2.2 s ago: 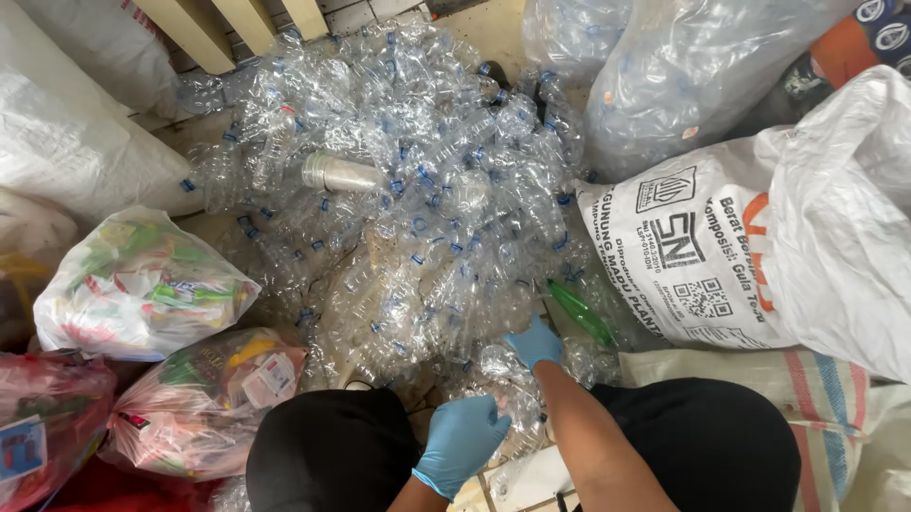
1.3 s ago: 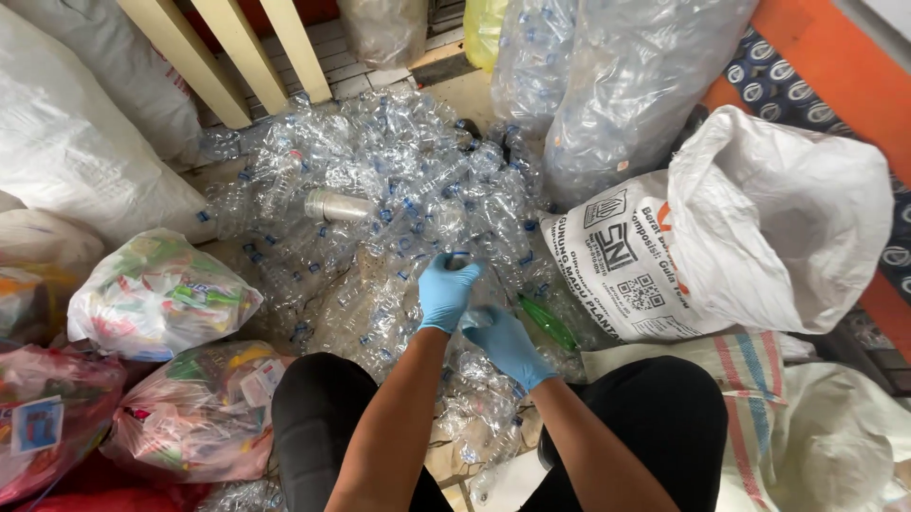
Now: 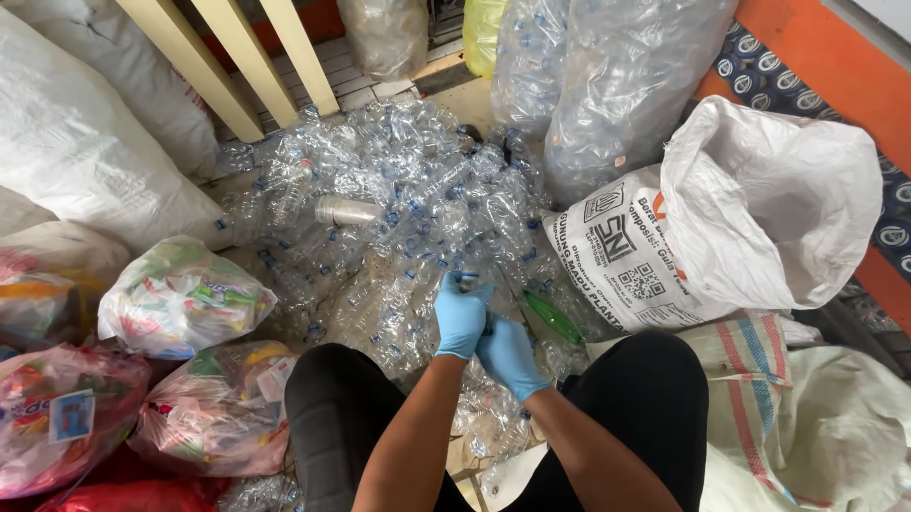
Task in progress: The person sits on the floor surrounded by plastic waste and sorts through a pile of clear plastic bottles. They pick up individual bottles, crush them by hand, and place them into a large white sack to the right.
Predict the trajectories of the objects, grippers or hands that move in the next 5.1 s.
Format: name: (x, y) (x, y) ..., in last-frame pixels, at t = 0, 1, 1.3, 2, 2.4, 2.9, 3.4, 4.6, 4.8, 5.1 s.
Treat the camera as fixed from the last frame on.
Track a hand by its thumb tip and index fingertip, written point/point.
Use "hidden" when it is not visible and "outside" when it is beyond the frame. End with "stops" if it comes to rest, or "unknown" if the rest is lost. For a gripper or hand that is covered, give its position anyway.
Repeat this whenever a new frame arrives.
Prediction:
clear plastic bottle: (477, 306) (468, 308) (466, 311) (466, 332) (460, 314) (462, 311) (463, 302) (802, 147) hidden hidden
left hand: (489, 284)/(475, 280) (482, 277)/(467, 268) (471, 284)/(466, 280) (484, 287)/(476, 288) (460, 278)/(451, 282) (453, 257)/(456, 255) (443, 259)/(451, 246) (447, 302)/(459, 279) stops
right hand: (475, 335)/(477, 337) (453, 344)/(462, 336) (470, 338)/(469, 335) (463, 365)/(459, 363) (464, 337)/(472, 333) (472, 345)/(482, 317) (464, 340)/(468, 309) (783, 175)/(837, 149) (767, 174)/(817, 146) (761, 169)/(802, 141)

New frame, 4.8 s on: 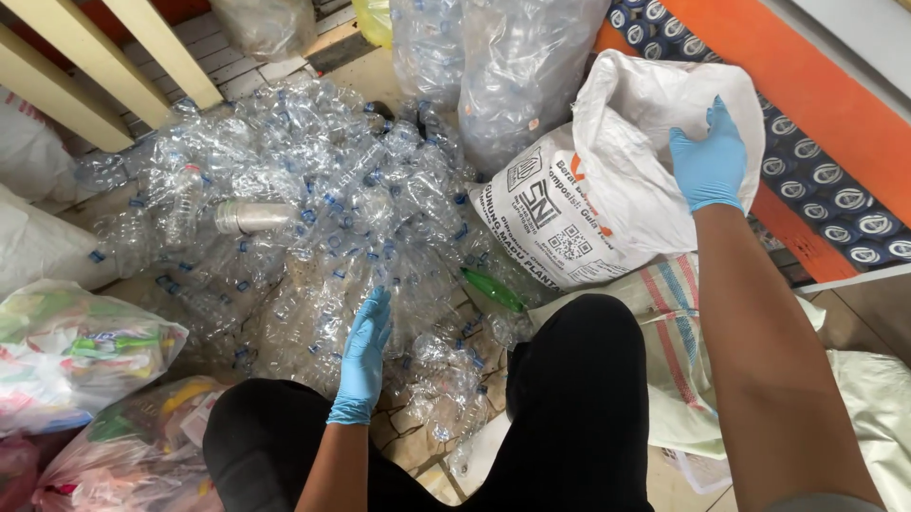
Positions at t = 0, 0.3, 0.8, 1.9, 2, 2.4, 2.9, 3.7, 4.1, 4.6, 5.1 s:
clear plastic bottle with blue neck ring: (508, 327) (508, 327) (508, 327) (511, 324) (508, 319) (441, 272) (359, 289) (365, 291) (374, 279) (366, 285) (373, 279)
left hand: (371, 325)/(381, 292) (374, 328)/(383, 293) (371, 329)/(380, 295) (389, 353)/(395, 317) (389, 354)/(394, 318) (395, 346)/(394, 312) (367, 322)/(373, 299) (366, 255)/(358, 232) (364, 222)/(350, 229) (368, 224)/(354, 218) (370, 228)/(361, 229)
right hand: (677, 136)/(718, 102) (671, 132)/(705, 99) (475, 193)/(466, 162) (519, 335)/(522, 336) (512, 336)/(516, 335) (443, 281)/(443, 284) (382, 276)/(344, 265) (387, 320)/(391, 283) (388, 301)/(386, 290) (376, 322)/(384, 285) (372, 323)/(379, 306)

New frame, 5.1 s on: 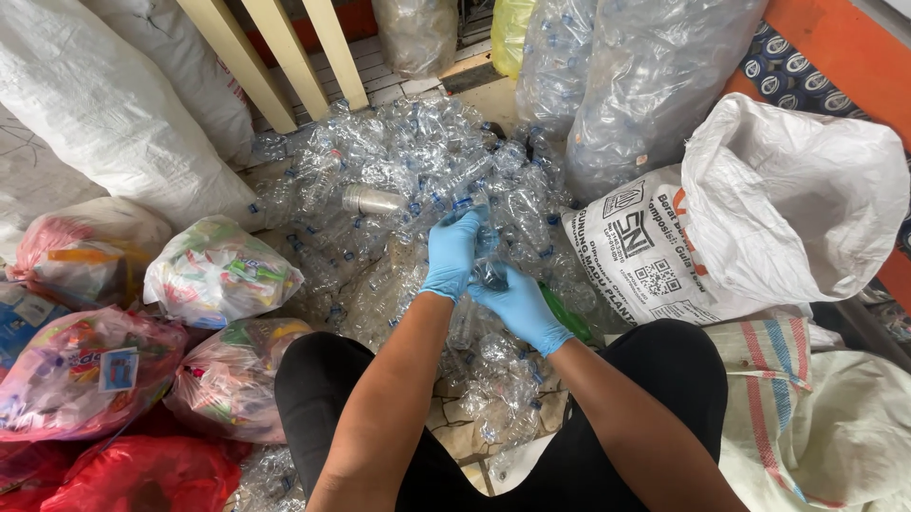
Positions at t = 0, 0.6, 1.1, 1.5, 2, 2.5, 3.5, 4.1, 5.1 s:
clear plastic bottle with blue neck ring: (484, 249) (476, 254) (480, 272) (480, 261) (473, 265) (489, 274) (498, 257) (487, 245) (844, 91)
left hand: (487, 210)/(476, 211) (466, 207)/(457, 214) (470, 218)/(493, 217) (494, 220)/(482, 229) (470, 223)/(474, 229) (481, 230)/(489, 235) (508, 228)/(501, 225) (502, 220)/(490, 216) (497, 318)/(472, 277)
right hand: (471, 290)/(479, 278) (477, 280)/(494, 273) (484, 317)/(480, 305) (471, 294)/(488, 287) (466, 312)/(471, 277) (502, 301)/(479, 301) (500, 271)/(502, 275) (497, 263)/(499, 234) (817, 129)/(874, 107)

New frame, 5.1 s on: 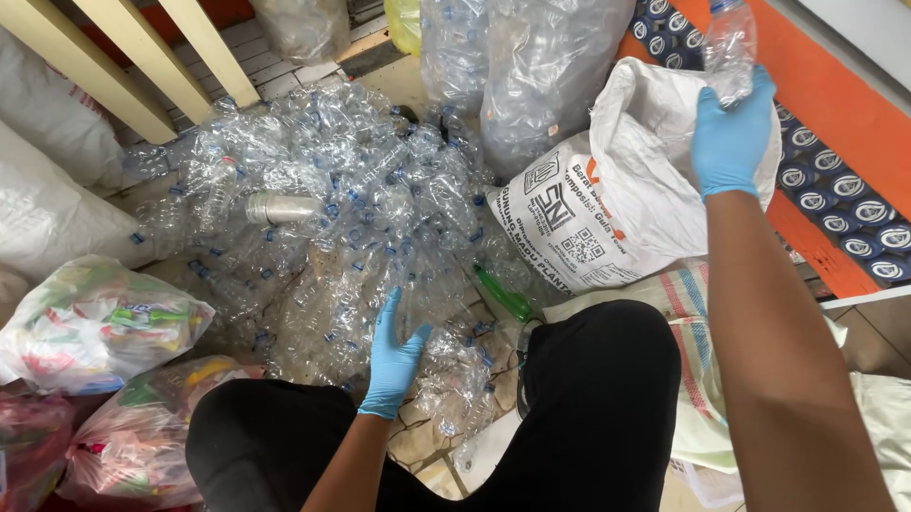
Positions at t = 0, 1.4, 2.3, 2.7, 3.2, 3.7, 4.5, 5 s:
clear plastic bottle with blue neck ring: hidden hidden (453, 289) (387, 275) (340, 289) (350, 289) (371, 294) (372, 287)
left hand: (430, 330)/(397, 289) (411, 321)/(376, 292) (415, 335)/(379, 298) (369, 284)/(337, 277) (332, 246)/(318, 251) (327, 245)/(318, 262) (363, 261)/(358, 256) (362, 260)/(361, 263)
right hand: (709, 94)/(756, 68) (496, 198)/(487, 159) (458, 308)/(468, 300) (391, 310)/(409, 279) (337, 338)/(355, 308) (355, 331)/(365, 320) (350, 345)/(382, 298) (362, 325)/(382, 306)

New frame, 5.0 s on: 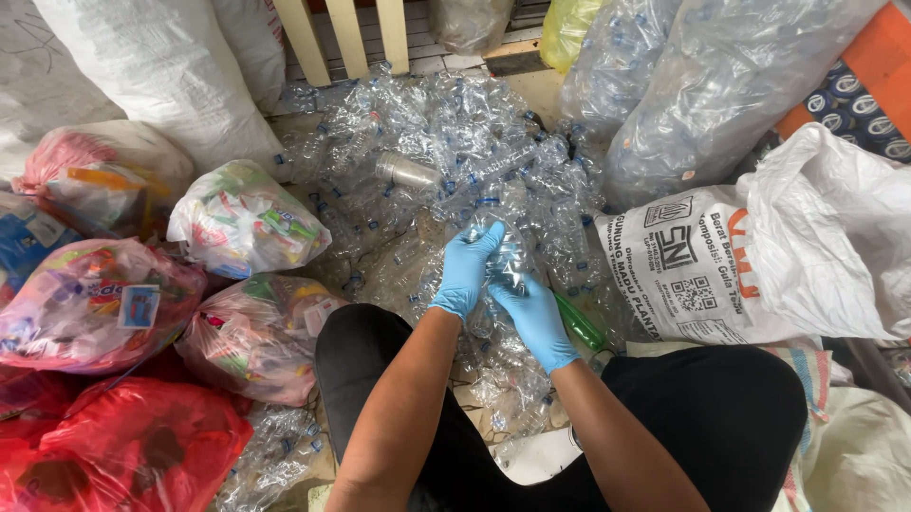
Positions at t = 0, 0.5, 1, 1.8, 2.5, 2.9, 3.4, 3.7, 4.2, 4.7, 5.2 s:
clear plastic bottle with blue neck ring: (504, 256) (507, 256) (504, 257) (498, 247) (492, 239) (482, 233) (493, 236) (484, 233) (496, 242) (475, 248) (491, 249)
left hand: (507, 228)/(498, 231) (520, 238)/(507, 225) (514, 234)/(502, 228) (510, 233)/(497, 231) (504, 223)/(489, 226) (506, 224)/(460, 199) (496, 222)/(484, 222) (507, 229)/(471, 198) (494, 229)/(484, 230) (479, 225)/(467, 209) (493, 219)/(471, 223)
right hand: (486, 287)/(502, 277) (490, 287)/(509, 262) (495, 288)/(498, 293) (477, 287)/(486, 278) (474, 280)/(485, 268) (475, 285)/(491, 245) (479, 279)/(482, 270) (483, 278)/(503, 248) (483, 276)/(490, 273) (466, 296)/(490, 264) (477, 288)/(491, 288)

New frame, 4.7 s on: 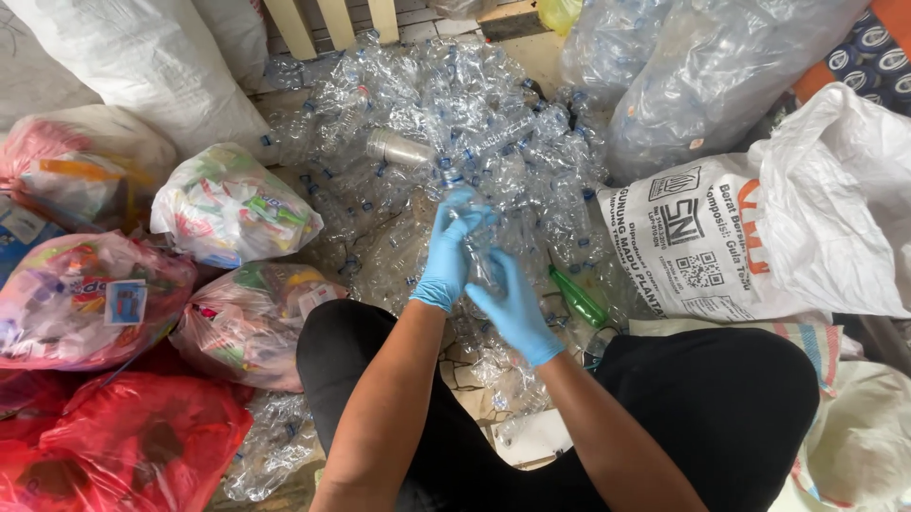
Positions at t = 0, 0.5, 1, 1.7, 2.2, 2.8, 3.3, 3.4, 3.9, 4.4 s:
clear plastic bottle with blue neck ring: (474, 235) (491, 234) (478, 240) (497, 257) (499, 267) (492, 267) (486, 268) (486, 274) (512, 283) (500, 270)
left hand: (478, 210)/(466, 193) (494, 202)/(470, 206) (493, 206)/(471, 194) (518, 234)/(492, 220) (495, 230)/(507, 214) (511, 226)/(496, 229) (490, 217)/(486, 216) (477, 211)/(485, 214) (513, 220)/(527, 227) (509, 222)/(504, 239)
right hand: (466, 287)/(491, 250) (478, 276)/(493, 275) (460, 302)/(481, 265) (497, 288)/(509, 281) (506, 308)/(488, 286) (485, 296)/(495, 298) (475, 287)/(481, 261) (499, 285)/(477, 269) (496, 310)/(485, 302) (495, 289)/(499, 297)

